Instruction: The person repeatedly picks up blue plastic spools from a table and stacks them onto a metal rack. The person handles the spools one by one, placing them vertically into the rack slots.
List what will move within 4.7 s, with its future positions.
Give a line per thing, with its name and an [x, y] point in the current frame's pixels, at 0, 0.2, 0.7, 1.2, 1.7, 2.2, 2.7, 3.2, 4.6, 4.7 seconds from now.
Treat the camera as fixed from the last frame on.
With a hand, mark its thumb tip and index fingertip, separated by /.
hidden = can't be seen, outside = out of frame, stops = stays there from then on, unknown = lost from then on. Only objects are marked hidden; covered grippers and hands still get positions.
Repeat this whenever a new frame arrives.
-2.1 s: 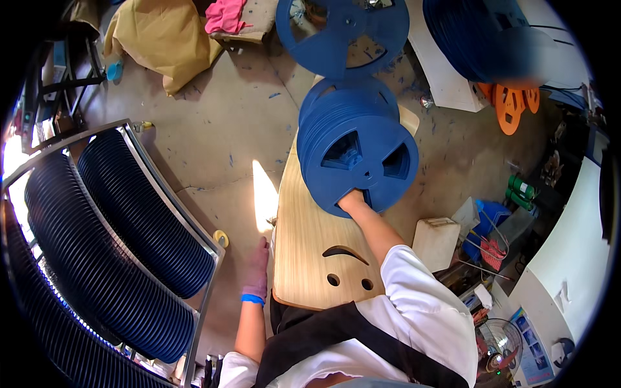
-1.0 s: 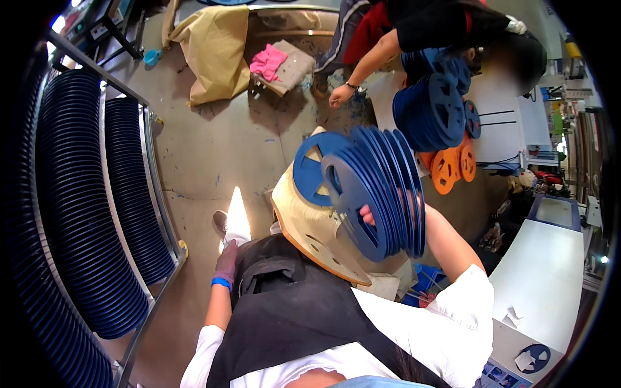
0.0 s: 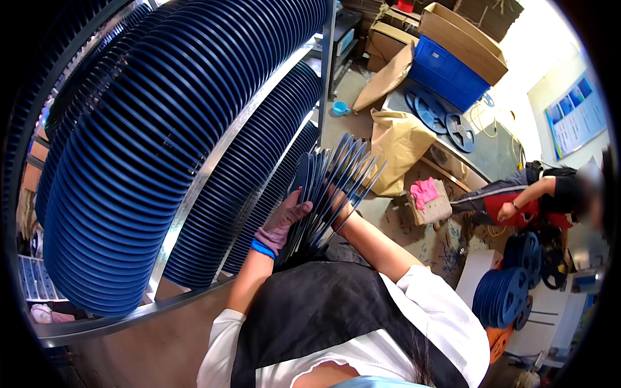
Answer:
stack of blue plastic spools: [325, 196] [339, 173] [377, 138] [356, 143] [374, 124] [396, 131] [392, 129] [409, 120] [417, 113] [416, 112]
small bunch of blue plastic spools: hidden hidden hidden hidden hidden hidden hidden [366, 171] [366, 146] [363, 149]
left hand: [311, 204]/[316, 189] [334, 180]/[340, 169] [377, 146]/[366, 136] [389, 155]/[373, 143] [405, 135]/[386, 121] [380, 160]/[373, 162] [389, 159]/[364, 158] [384, 182]/[371, 164] [383, 158]/[373, 145] [379, 163]/[369, 148]
right hand: [314, 185]/[304, 183] [330, 165]/[321, 168] [351, 138]/[344, 144] [371, 132]/[362, 142] [390, 124]/[377, 128] [409, 121]/[399, 126] [422, 129]/[407, 139] [439, 98]/[434, 109] [454, 94]/[447, 105] [458, 94]/[452, 105]

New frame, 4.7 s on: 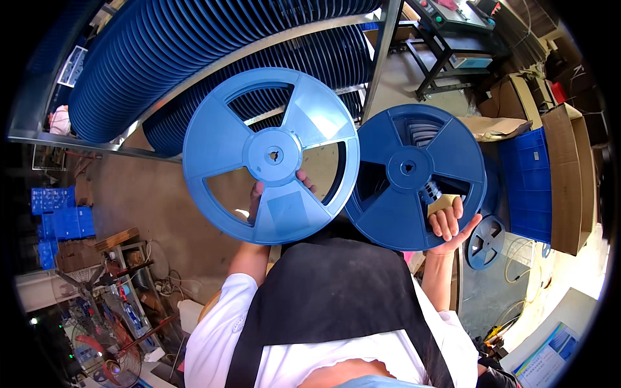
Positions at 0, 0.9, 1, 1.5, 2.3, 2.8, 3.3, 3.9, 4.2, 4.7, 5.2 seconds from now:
stack of blue plastic spools: [413, 177] [420, 164] [413, 161] [382, 157] [441, 172] [445, 158] [444, 140] [439, 130] [439, 133] [442, 127] [431, 125]
small bunch of blue plastic spools: [272, 155] [315, 155] [332, 156] [319, 154] [266, 116] hidden hidden hidden hidden hidden hidden
left hand: [259, 179]/[295, 160] [330, 179]/[322, 156] [341, 181]/[329, 149] [339, 193]/[353, 168] [249, 166]/[302, 119] unknown
right hand: [483, 213]/[460, 215] [485, 217]/[455, 216] [471, 216]/[440, 211] [340, 223]/[341, 207] [461, 166]/[450, 159] [453, 150]/[446, 146] [448, 128]/[443, 129] [443, 119]/[438, 121] [443, 121]/[439, 124] [451, 121]/[445, 123] [435, 118]/[430, 121]

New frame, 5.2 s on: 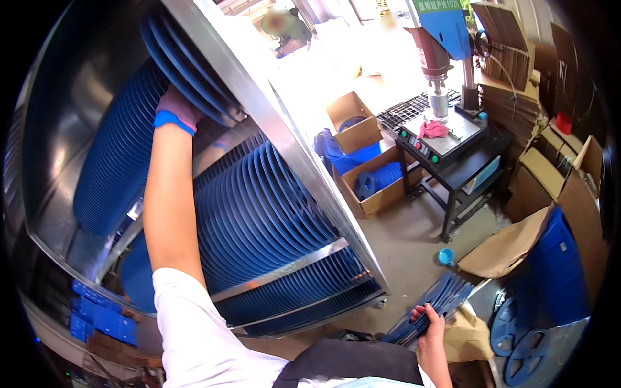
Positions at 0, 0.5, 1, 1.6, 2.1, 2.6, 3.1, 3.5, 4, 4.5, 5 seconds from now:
stack of blue plastic spools: [429, 310] [431, 299] [443, 306] [439, 306] [441, 309] [442, 306] [452, 305] [460, 310] [465, 310] [456, 305] [452, 313]
small bunch of blue plastic spools: [192, 68] [184, 71] [168, 73] [166, 76] [188, 56] [216, 56] [224, 55] [193, 55] [102, 93] [120, 86] [157, 71]
left hand: [217, 89]/[210, 63] [206, 78]/[202, 54] [179, 68]/[181, 49] [181, 78]/[185, 59] [212, 58]/[216, 40] [238, 66]/[253, 57] [248, 66]/[257, 52] [221, 55]/[232, 44] [113, 73]/[132, 63] [137, 69]/[163, 62] [161, 68]/[182, 53]
right hand: [430, 305]/[430, 305] [434, 299]/[432, 299] [444, 303]/[442, 302] [439, 303]/[438, 302] [440, 305]/[439, 305] [440, 304]/[439, 304] [447, 303]/[438, 307] [456, 306]/[446, 310] [461, 304]/[452, 309] [453, 303]/[444, 307] [449, 307]/[442, 309]

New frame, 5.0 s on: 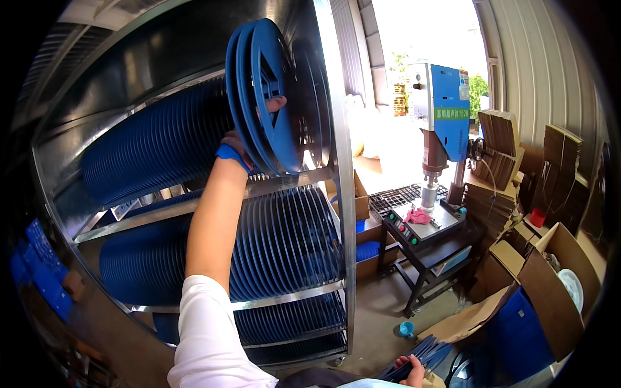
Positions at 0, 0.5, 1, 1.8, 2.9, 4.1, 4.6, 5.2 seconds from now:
stack of blue plastic spools: [415, 360] [407, 356] [420, 360] [421, 358] [424, 368] [427, 373] [411, 379] [408, 372]
small bunch of blue plastic spools: [266, 97] [298, 103] [235, 92] [306, 110] [306, 116] [306, 116] [306, 116] hidden
left hand: [274, 99]/[280, 93] [315, 112]/[314, 107] [251, 80]/[260, 95] [304, 118]/[314, 113] [308, 75]/[297, 45] [273, 156]/[297, 131] [287, 90]/[300, 95] [303, 316]/[319, 276]
right hand: [413, 354]/[407, 357] [406, 353]/[405, 355] [418, 354]/[416, 356] [418, 354]/[416, 355] [423, 362]/[421, 363] [456, 371]/[441, 374] outside outside

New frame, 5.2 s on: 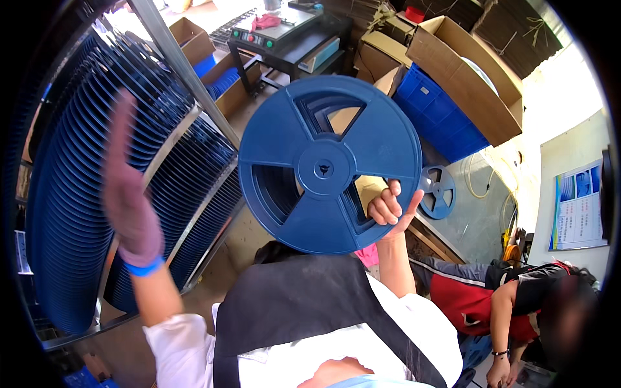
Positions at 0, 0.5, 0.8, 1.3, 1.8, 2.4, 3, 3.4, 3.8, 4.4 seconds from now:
stack of blue plastic spools: [330, 165] [303, 172] [332, 181] [363, 176] [365, 176] [348, 184] [397, 175] [382, 168] [334, 150] [430, 222]
small bunch of blue plastic spools: hidden hidden [215, 192] [207, 192] [196, 187] [222, 188] [222, 190] [216, 192] [267, 161] [341, 163]
left hand: [122, 157]/[121, 94] [288, 201]/[252, 170] [231, 209]/[252, 186] [196, 217]/[232, 187] [219, 204]/[242, 188] [239, 212]/[272, 189] [202, 223]/[246, 195] [217, 204]/[249, 189] [295, 190]/[297, 177] [336, 180]/[362, 179]
right hand: [425, 191]/[399, 192] [376, 197]/[337, 195] [367, 181]/[343, 181] [444, 204]/[422, 202] [444, 207]/[421, 203] [369, 187]/[358, 179] [462, 220]/[443, 193] [452, 210]/[437, 184] [354, 215]/[337, 183] [446, 239]/[434, 221]

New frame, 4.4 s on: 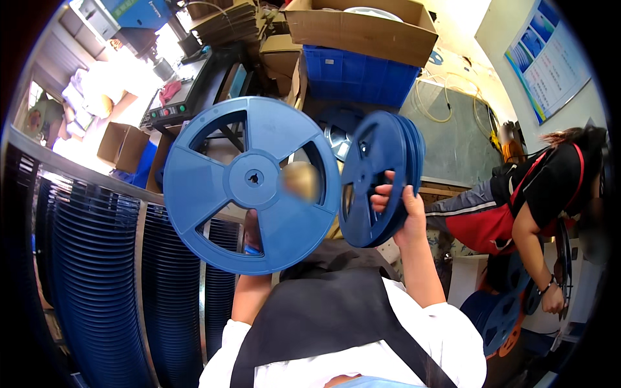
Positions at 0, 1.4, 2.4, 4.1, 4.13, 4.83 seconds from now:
stack of blue plastic spools: [381, 179] [278, 197] [279, 185] [281, 177] stops
right hand: [407, 185]/[387, 175] [283, 168]/[273, 174] [285, 161]/[278, 166] [284, 156]/[279, 162] [285, 156]/[281, 160] [278, 160]/[275, 163]

